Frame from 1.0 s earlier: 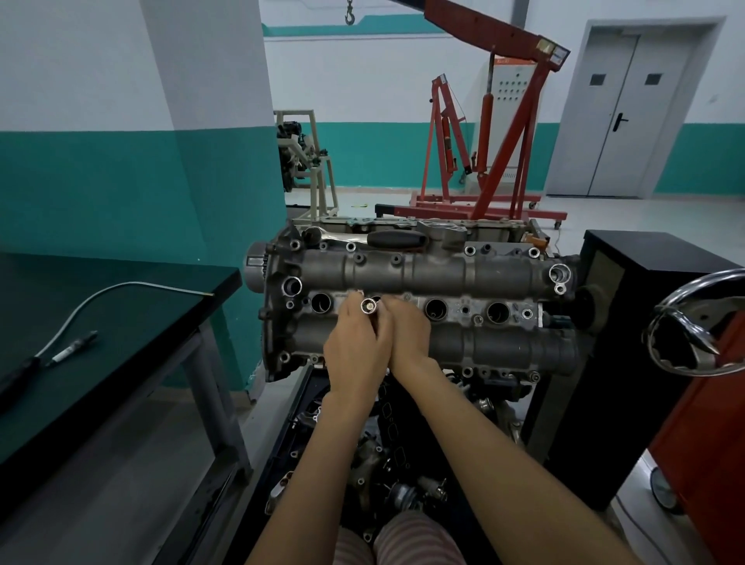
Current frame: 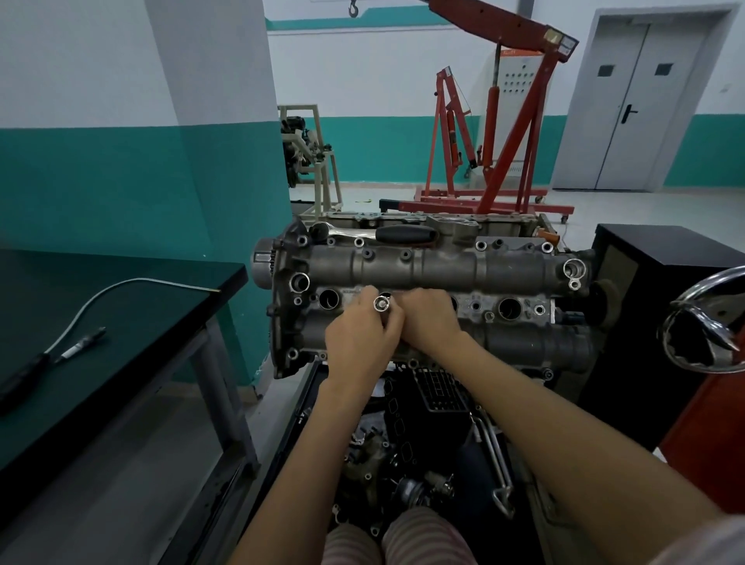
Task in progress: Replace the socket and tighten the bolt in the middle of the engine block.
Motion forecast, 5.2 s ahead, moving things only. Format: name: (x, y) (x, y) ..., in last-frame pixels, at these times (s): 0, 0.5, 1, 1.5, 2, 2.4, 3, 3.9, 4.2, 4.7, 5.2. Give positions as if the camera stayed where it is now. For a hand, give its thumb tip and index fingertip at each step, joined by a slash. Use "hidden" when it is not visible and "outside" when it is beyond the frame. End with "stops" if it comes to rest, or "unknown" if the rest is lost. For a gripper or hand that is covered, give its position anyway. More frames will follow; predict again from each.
right hand: (390, 297)/(391, 302) (394, 300)/(394, 300) (383, 307)/(394, 309) (380, 306)/(391, 311) (385, 305)/(393, 302) (380, 307)/(392, 309) stops

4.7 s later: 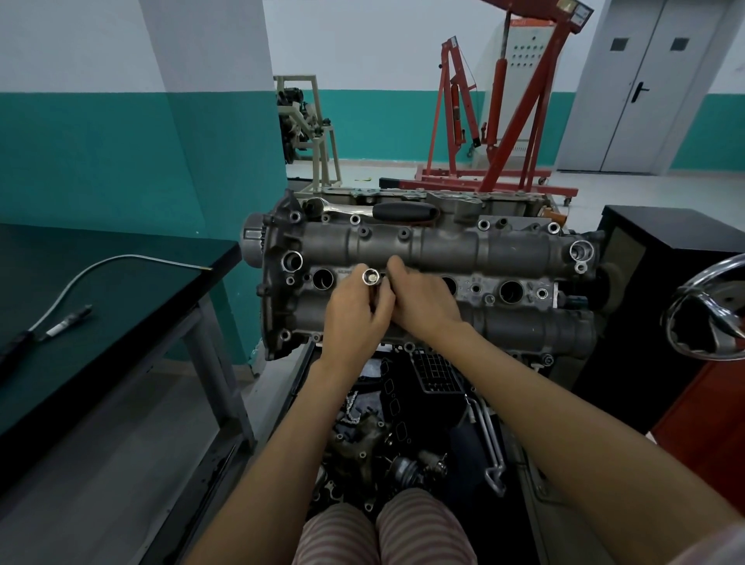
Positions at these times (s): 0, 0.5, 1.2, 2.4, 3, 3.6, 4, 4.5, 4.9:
chrome socket extension bar: (371, 281) (371, 274) (374, 276) (380, 281) (379, 274) (375, 268) (377, 261) (375, 260) (380, 264)

